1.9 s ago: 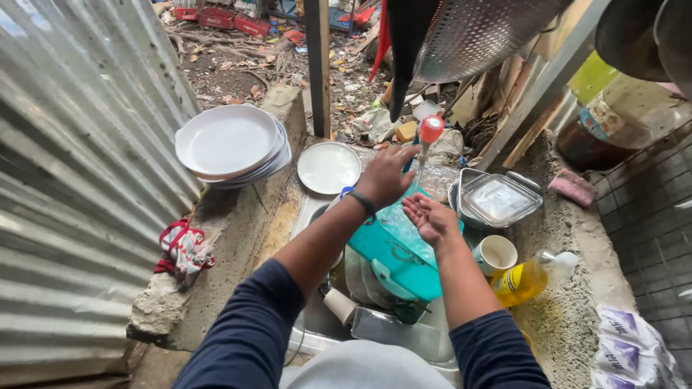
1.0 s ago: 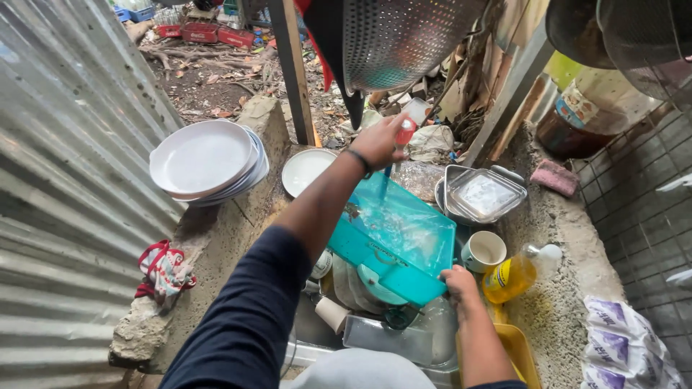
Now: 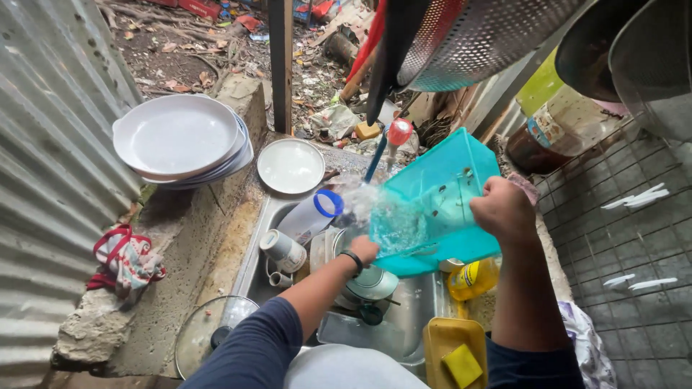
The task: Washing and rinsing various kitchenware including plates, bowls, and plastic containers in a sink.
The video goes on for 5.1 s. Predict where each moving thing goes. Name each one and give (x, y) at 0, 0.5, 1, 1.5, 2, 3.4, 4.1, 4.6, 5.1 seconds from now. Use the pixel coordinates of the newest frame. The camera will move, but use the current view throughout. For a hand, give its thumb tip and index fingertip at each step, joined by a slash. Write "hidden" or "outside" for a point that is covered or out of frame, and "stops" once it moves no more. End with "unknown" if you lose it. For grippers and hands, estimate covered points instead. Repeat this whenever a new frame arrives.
teal plastic bin: (432, 207) (452, 198) (434, 213) (403, 216) (402, 218) (372, 231) (370, 228) (441, 206) (474, 169)
left hand: (374, 248)/(373, 250) (440, 271)/(434, 276) (371, 257)/(365, 244) (332, 231)/(331, 217) (356, 188)/(352, 160) (316, 211)/(300, 224) (319, 207)/(316, 207) (368, 234)/(366, 224) (401, 122)/(391, 112)
right hand: (486, 206)/(490, 210) (413, 176)/(415, 180) (496, 210)/(505, 191) (447, 260)/(468, 255) (447, 273)/(458, 267) (431, 258)/(434, 255) (434, 261)/(436, 266) (515, 222)/(522, 220) (485, 221)/(483, 215)

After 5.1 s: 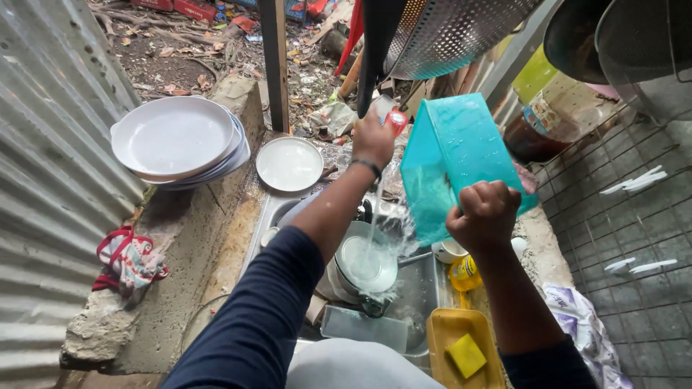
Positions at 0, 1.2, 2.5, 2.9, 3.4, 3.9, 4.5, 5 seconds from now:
teal plastic bin: (460, 164) (490, 205) (396, 128) (379, 153) (377, 159) (370, 166) (376, 159) (376, 159)
round metal pie plate: (367, 260) (367, 260) (367, 260) (367, 260) (367, 260) (367, 260) (367, 260) (384, 269)
left hand: (387, 119)/(378, 109) (405, 141)/(393, 108) (306, 286)/(313, 273) (319, 283)/(329, 273) (321, 275)/(331, 268) (322, 271)/(332, 266) (343, 271)/(329, 249) (327, 274)/(325, 252)
right hand: (472, 215)/(469, 209) (522, 268)/(522, 270) (444, 134)/(451, 132) (421, 166)/(425, 164) (417, 164)/(424, 159) (410, 171)/(416, 166) (412, 201)/(419, 196) (387, 277)/(401, 280)

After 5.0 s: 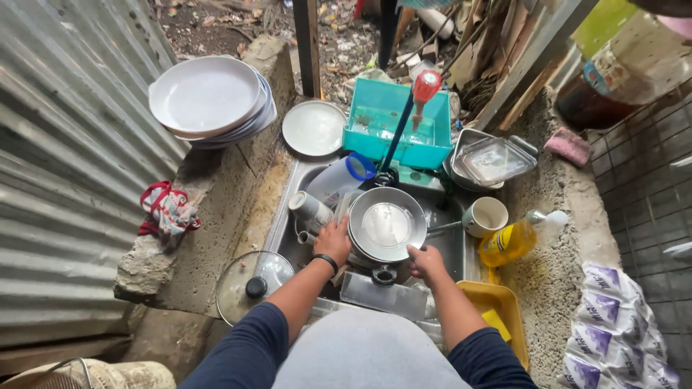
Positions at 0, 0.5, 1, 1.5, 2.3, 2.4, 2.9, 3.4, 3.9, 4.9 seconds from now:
round metal pie plate: (387, 224) (411, 219) (422, 201) (413, 194) (399, 191) (408, 191) (416, 201) (382, 199) (421, 188) (417, 184)
left hand: (347, 237)/(346, 216) (351, 227)/(352, 207) (433, 87)/(442, 71) (444, 99)/(431, 82) (427, 224)/(427, 198) (418, 225)/(418, 199) (395, 235)/(393, 213) (423, 216)/(422, 193) (412, 221)/(406, 198) (417, 228)/(425, 217)
right hand: (407, 244)/(422, 249) (441, 223)/(443, 222) (459, 219)/(461, 218) (448, 209)/(453, 210) (438, 204)/(437, 200) (446, 205)/(445, 201) (456, 212)/(455, 208) (423, 207)/(418, 202) (450, 204)/(452, 201) (438, 210)/(444, 204)

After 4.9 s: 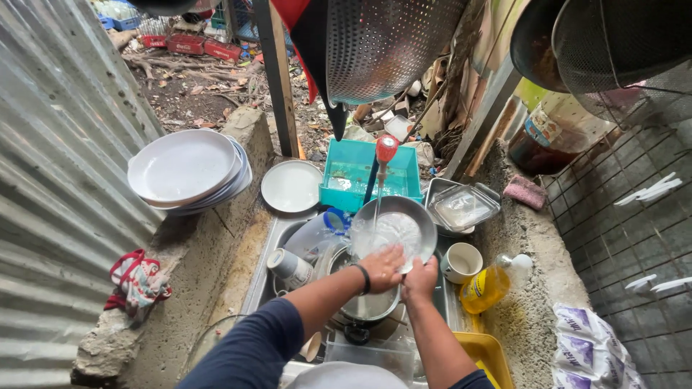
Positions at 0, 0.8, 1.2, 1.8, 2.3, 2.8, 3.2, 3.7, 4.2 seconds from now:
round metal pie plate: (394, 232) (374, 243) (369, 245) (354, 233) (385, 237) (388, 244) (379, 245) (384, 246) (392, 251)
left hand: (398, 275)/(404, 264) (400, 258)/(398, 229) (387, 244)/(376, 218) (327, 224)/(321, 229) (357, 255)/(356, 249) (350, 233)/(363, 225) (390, 246)/(376, 219) (378, 228)/(367, 213) (362, 243)/(359, 237)
right hand: (416, 256)/(422, 249) (393, 273)/(402, 263) (393, 271)/(399, 261) (373, 258)/(378, 253) (411, 240)/(415, 231) (419, 249)/(419, 242) (411, 251)/(411, 254) (419, 248)/(418, 255) (434, 258)/(425, 262)

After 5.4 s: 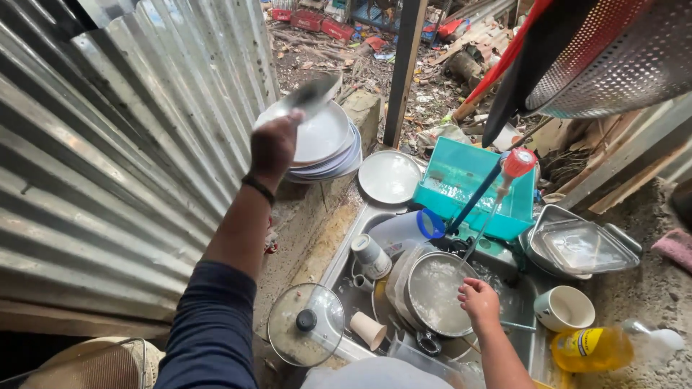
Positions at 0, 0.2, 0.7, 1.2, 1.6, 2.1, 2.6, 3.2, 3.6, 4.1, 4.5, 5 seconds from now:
round metal pie plate: (310, 97) (304, 131) stops
steel pot with black handles: (443, 294) (443, 294) (442, 291) (444, 293) (444, 292) (475, 275) (460, 266) (485, 265) (475, 254) (556, 260) (522, 177) (494, 182)
crumpled white plastic bag: hidden hidden hidden hidden hidden hidden hidden (438, 298) (438, 298) (438, 298) (448, 287) (444, 281)
left hand: (298, 116)/(299, 126) (308, 149)/(316, 147) (266, 150)/(262, 137) (324, 175)/(325, 165) (409, 304)/(413, 294) (439, 270)/(437, 269) (431, 288)/(421, 273) (424, 251)/(426, 258) (428, 221)/(440, 227) (437, 250)/(436, 251) (432, 294)/(434, 283) (435, 304)/(436, 299)
right hand: (467, 285)/(463, 282) (469, 292)/(465, 287) (452, 303)/(465, 294) (475, 312)/(484, 306) (479, 297)/(481, 292) (520, 290)/(519, 293) (467, 294)/(460, 295) (474, 300)/(522, 279) (505, 291)/(534, 257) (567, 318)/(614, 288) (515, 204)/(538, 200) (518, 206)/(520, 215)

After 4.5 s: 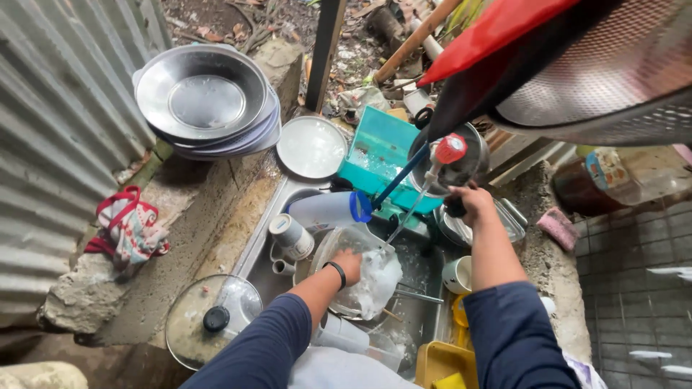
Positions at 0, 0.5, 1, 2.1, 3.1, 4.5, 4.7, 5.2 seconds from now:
steel pot with black handles: (449, 160) (419, 159) (406, 156) stops
crumpled white plastic bag: (378, 277) (376, 274) (388, 264) (466, 280) hidden hidden hidden hidden
clear square plastic container: (355, 265) (355, 265) (355, 265) (359, 267) (385, 272) (423, 254) stops
left hand: (357, 271)/(358, 259) (360, 283)/(361, 276) (379, 270)/(377, 267) (392, 262)/(391, 262) (360, 279)/(354, 270) (382, 235)/(393, 234) (412, 259)/(399, 228) (412, 222)/(414, 215)
right hand: (440, 185)/(458, 181) (438, 183)/(439, 191) (381, 264)/(399, 256) (438, 263)/(441, 255) (419, 271)/(424, 270) (454, 268)/(437, 264) (446, 263)/(430, 261) (471, 271)/(455, 272)

